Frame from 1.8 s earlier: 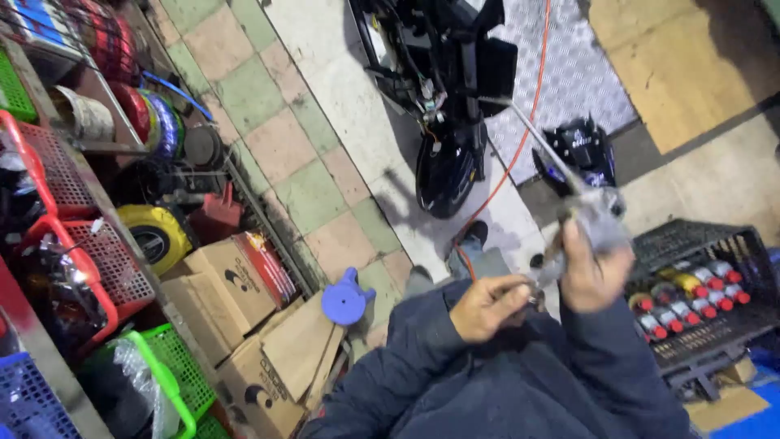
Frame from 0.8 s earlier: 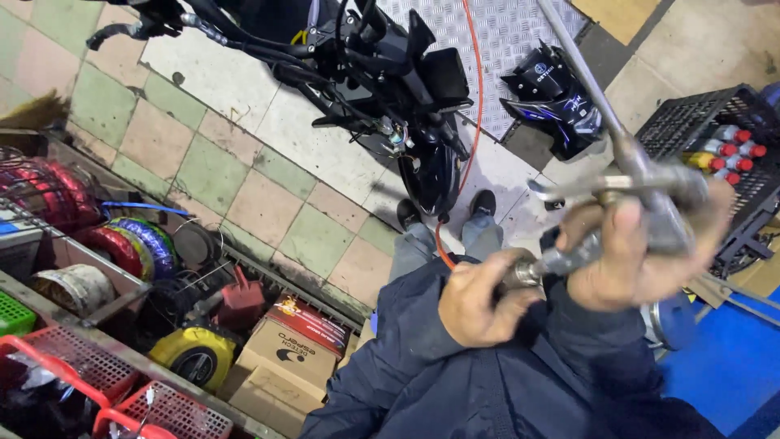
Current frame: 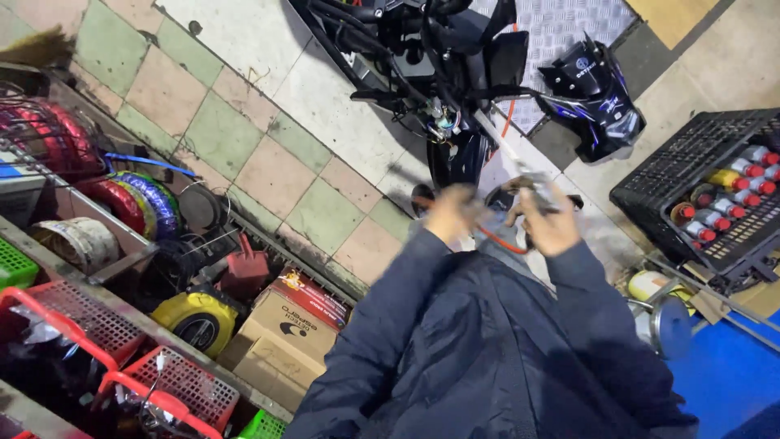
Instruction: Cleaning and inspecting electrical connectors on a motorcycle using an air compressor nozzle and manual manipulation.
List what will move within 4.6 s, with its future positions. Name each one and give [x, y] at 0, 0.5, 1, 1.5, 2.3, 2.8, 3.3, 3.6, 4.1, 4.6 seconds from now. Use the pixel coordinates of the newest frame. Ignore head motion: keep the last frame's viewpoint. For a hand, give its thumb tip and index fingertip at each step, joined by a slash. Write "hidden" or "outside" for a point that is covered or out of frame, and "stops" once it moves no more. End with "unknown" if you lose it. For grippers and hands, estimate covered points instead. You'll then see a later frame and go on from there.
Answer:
metal air blow gun: [533, 189] [479, 186] [484, 182] [481, 180] [469, 175] [491, 189] [485, 163] [477, 147] [470, 141] [479, 138]
orange air hose with metal coupler: [497, 240] [459, 226] [460, 223] [461, 221] [457, 215] [452, 222] [465, 219] [459, 212] stops
left hand: [476, 196]/[475, 197] [441, 116]/[435, 125] [451, 126]/[444, 123] [448, 125]/[443, 122] [451, 125]/[445, 123] [421, 124]/[413, 123] [431, 105]/[423, 100] [441, 115]/[431, 112] [445, 119]/[437, 108] [442, 108]/[435, 105]
right hand: [517, 181]/[515, 170] [465, 186]/[472, 179] [469, 179]/[479, 179] [467, 178]/[475, 182] [462, 170]/[473, 172] [471, 182]/[484, 179] [473, 155]/[478, 165] [458, 142]/[475, 144] [453, 135]/[473, 136] [461, 132]/[476, 136]

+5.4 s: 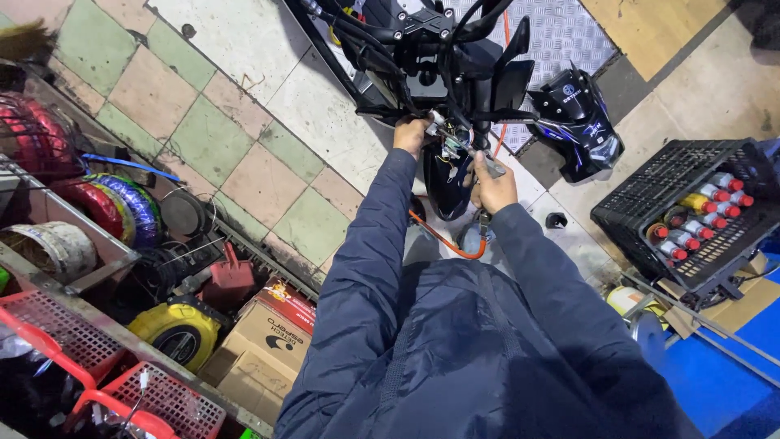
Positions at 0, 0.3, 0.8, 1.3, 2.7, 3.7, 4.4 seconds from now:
metal air blow gun: [489, 163] [500, 175] [522, 192] [517, 194] [514, 176] [510, 174] [497, 191]
orange air hose with metal coupler: [458, 251] [473, 241] [501, 234] [504, 239] [512, 231] [513, 231] [485, 224]
wiring bundle with plastic connectors: [446, 135] [447, 136] [443, 143] [441, 141] [431, 141] [430, 138] [442, 136]
left hand: [436, 117]/[428, 114] [439, 126]/[428, 120] [457, 161]/[449, 162] [459, 143]/[453, 148] [441, 134]/[444, 137] [444, 133]/[442, 135] [450, 147]/[446, 146]
right hand: [478, 151]/[469, 167] [485, 166]/[481, 166] [507, 186]/[515, 184] [508, 184]/[512, 187] [503, 169]/[506, 172] [503, 166]/[511, 167] [489, 184]/[496, 186]

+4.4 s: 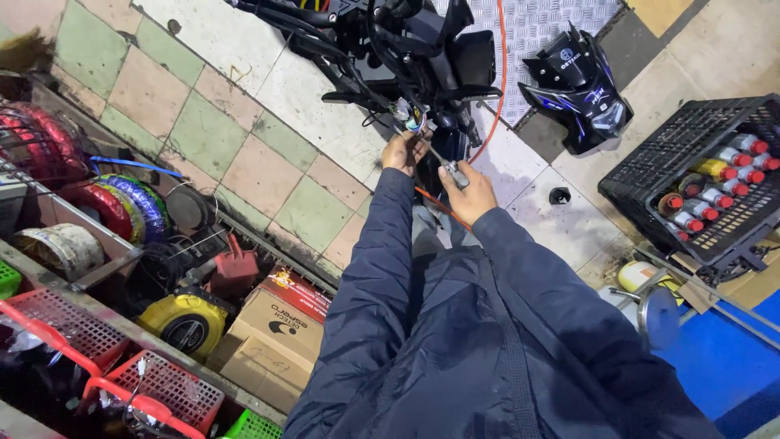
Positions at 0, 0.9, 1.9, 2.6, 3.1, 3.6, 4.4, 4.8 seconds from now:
metal air blow gun: [455, 174] [468, 174] [463, 190] [464, 194] [453, 185] [439, 173] [449, 177] [441, 155]
orange air hose with metal coupler: [444, 209] [443, 223] [453, 229] [449, 225] [434, 216] stops
left hand: [418, 128]/[415, 127] [417, 143]/[411, 137] [440, 157]/[435, 154] [440, 157]/[436, 161] [404, 140]/[394, 120] [420, 128]/[408, 118] [402, 108]/[394, 106] [391, 105]/[391, 108]
right hand: [442, 168]/[456, 168] [449, 168]/[469, 168] [436, 184]/[462, 181] [451, 187]/[462, 193] [436, 177]/[448, 184] [421, 164]/[436, 174] [433, 167]/[436, 181] [426, 150]/[436, 158]

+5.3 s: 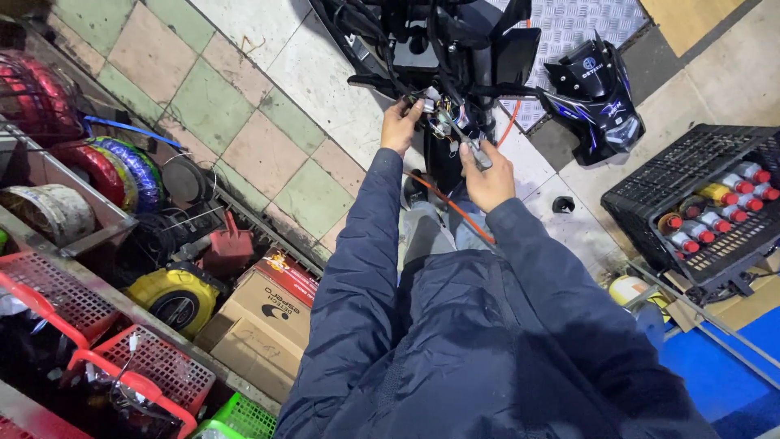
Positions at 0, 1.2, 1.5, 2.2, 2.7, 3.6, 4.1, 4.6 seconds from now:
metal air blow gun: [477, 152] [529, 169] [495, 158] [431, 139] [434, 146] [439, 158] [430, 202] [438, 193]
orange air hose with metal coupler: [461, 213] [478, 208] [440, 183] [373, 155] [554, 79] [402, 170] [460, 192] [457, 179]
wiring bundle with plastic connectors: [439, 112] [445, 111] [446, 113] [447, 111] [456, 109] [463, 103] [455, 107] [453, 109]
left hand: [423, 99]/[420, 94] [423, 110]/[421, 100] [425, 105]/[430, 96] [442, 111]/[427, 103] [452, 105]/[427, 108] [422, 128]/[428, 121] [410, 133]/[420, 124] [410, 138]/[415, 124]
right hand: [457, 146]/[477, 147] [530, 156]/[515, 160] [476, 131]/[487, 151] [427, 116]/[443, 127] [447, 122]/[438, 121] [425, 143]/[444, 152] [417, 193]/[433, 187] [425, 182]/[436, 183]

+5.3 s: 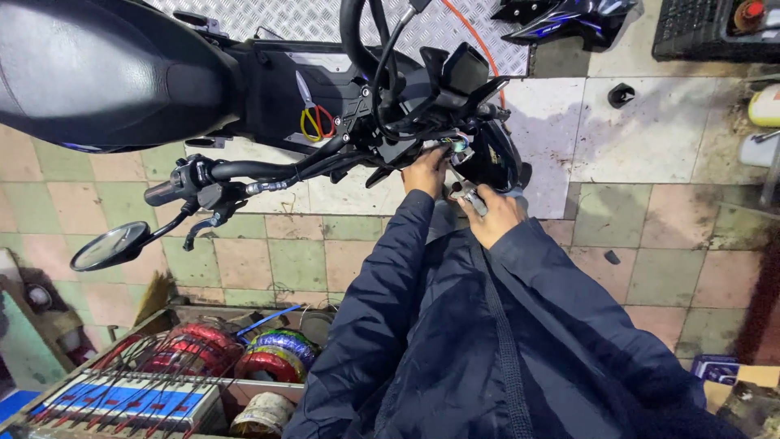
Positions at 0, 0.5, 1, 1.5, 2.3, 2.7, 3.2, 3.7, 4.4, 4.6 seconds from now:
metal air blow gun: [473, 200] [473, 198] [475, 197] [508, 166] [444, 173] [447, 170] [451, 171] [457, 168] [490, 193] [474, 210]
orange air hose with metal coupler: [478, 39] [477, 43] [476, 43] [457, 223] [497, 69] [504, 68] [397, 224] [403, 230] [423, 224] [509, 49]
wiring bundle with plastic connectors: [455, 146] [454, 149] [455, 149] [451, 153] [440, 154] [434, 155] [437, 154] [442, 154] stops
left hand: [449, 157]/[448, 146] [450, 160]/[449, 152] [451, 161]/[447, 153] [443, 168]/[438, 160] [418, 179]/[421, 167] [423, 179]/[415, 169] [419, 174]/[422, 162] [438, 175]/[430, 160] stops
right hand: [459, 202]/[476, 193] [463, 200]/[478, 192] [462, 200]/[479, 193] [487, 162]/[506, 158] [432, 172]/[448, 176] [431, 165]/[452, 169] [436, 164]/[461, 173] [435, 156]/[460, 159] [481, 179]/[495, 186] [457, 215]/[474, 192]

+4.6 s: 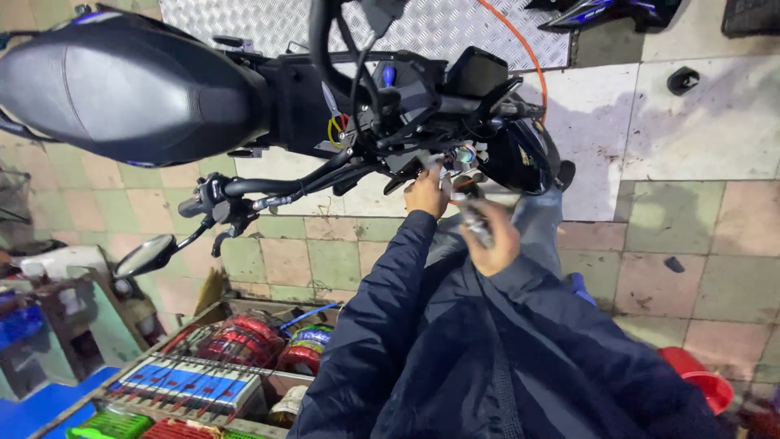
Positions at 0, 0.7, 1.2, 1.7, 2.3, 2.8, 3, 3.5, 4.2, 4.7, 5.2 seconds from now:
metal air blow gun: [473, 219] [410, 163] [348, 97] [369, 51] stops
orange air hose with metal coupler: [524, 43] [500, 30] [432, 165] [451, 134] stops
wiring bundle with plastic connectors: [461, 156] [466, 150] [457, 159] [439, 165] [449, 165] [459, 155] [459, 155] [460, 154] [465, 152] [463, 151] [458, 150]
left hand: [448, 178]/[441, 167] [437, 188]/[430, 179] [439, 175]/[438, 161] [442, 174]/[439, 163] [441, 178]/[437, 166] [450, 167]/[441, 161] [445, 172]/[439, 166] [442, 179]/[432, 171] [452, 173]/[439, 166] [449, 172]/[439, 164] [440, 176]/[432, 160]
right hand: [457, 224]/[475, 200] [411, 177]/[418, 157] [339, 127]/[374, 95] [440, 152]/[460, 155] [451, 179]/[465, 169] [443, 184]/[439, 179] [443, 158]/[446, 162] [451, 165]/[458, 172] [439, 158]/[455, 167] [428, 158]/[444, 170] [478, 172]/[482, 163]

